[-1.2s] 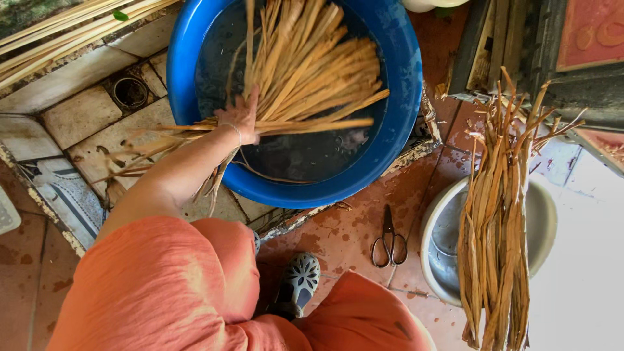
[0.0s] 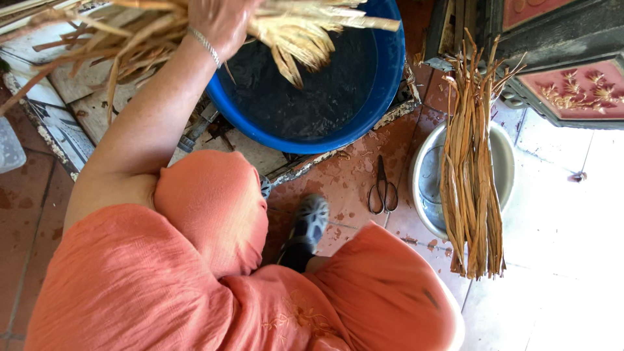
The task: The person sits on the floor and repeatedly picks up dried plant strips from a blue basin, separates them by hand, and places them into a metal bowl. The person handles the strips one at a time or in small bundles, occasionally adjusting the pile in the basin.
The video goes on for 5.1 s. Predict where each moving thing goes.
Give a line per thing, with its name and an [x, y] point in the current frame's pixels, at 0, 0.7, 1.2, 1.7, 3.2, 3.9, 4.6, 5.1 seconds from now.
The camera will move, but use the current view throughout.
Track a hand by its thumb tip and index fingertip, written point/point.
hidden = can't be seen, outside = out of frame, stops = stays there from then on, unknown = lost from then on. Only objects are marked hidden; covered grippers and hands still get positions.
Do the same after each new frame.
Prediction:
single long tan plant strip: hidden hidden hidden hidden [334, 80] [327, 118] [331, 139] [299, 132]
right hand: [372, 262]/[375, 255] [400, 254]/[403, 246] [351, 170]/[355, 163] [299, 130]/[303, 123] [389, 80]/[389, 89] [392, 103]/[385, 101] [430, 145]/[429, 146] [421, 142]/[417, 140]

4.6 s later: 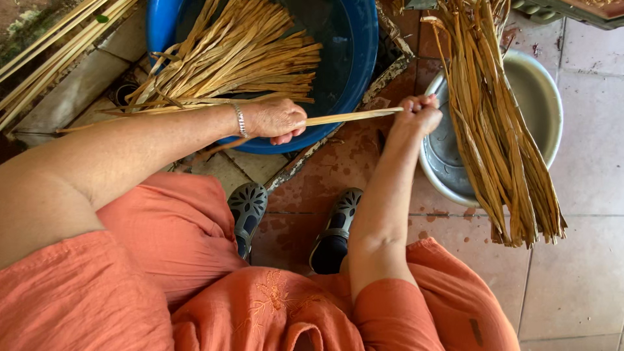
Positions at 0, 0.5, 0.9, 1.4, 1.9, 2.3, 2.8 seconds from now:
single long tan plant strip: [310, 121] [277, 121] [255, 122] [259, 129] [284, 136] [284, 127] [285, 123]
single long tan plant strip: hidden hidden hidden [272, 91] [283, 103] [271, 106] [325, 97]
left hand: [305, 120]/[292, 136] [226, 127]/[218, 133] [237, 122]/[239, 118] [256, 97]/[265, 97] [271, 108]/[279, 98] [320, 80]/[314, 97] [319, 95]/[307, 113]
right hand: [433, 98]/[431, 100] [418, 98]/[413, 97] [321, 95]/[316, 91] [327, 100]/[323, 99] [342, 77]/[344, 82] [335, 68]/[319, 64] [394, 81]/[388, 75]

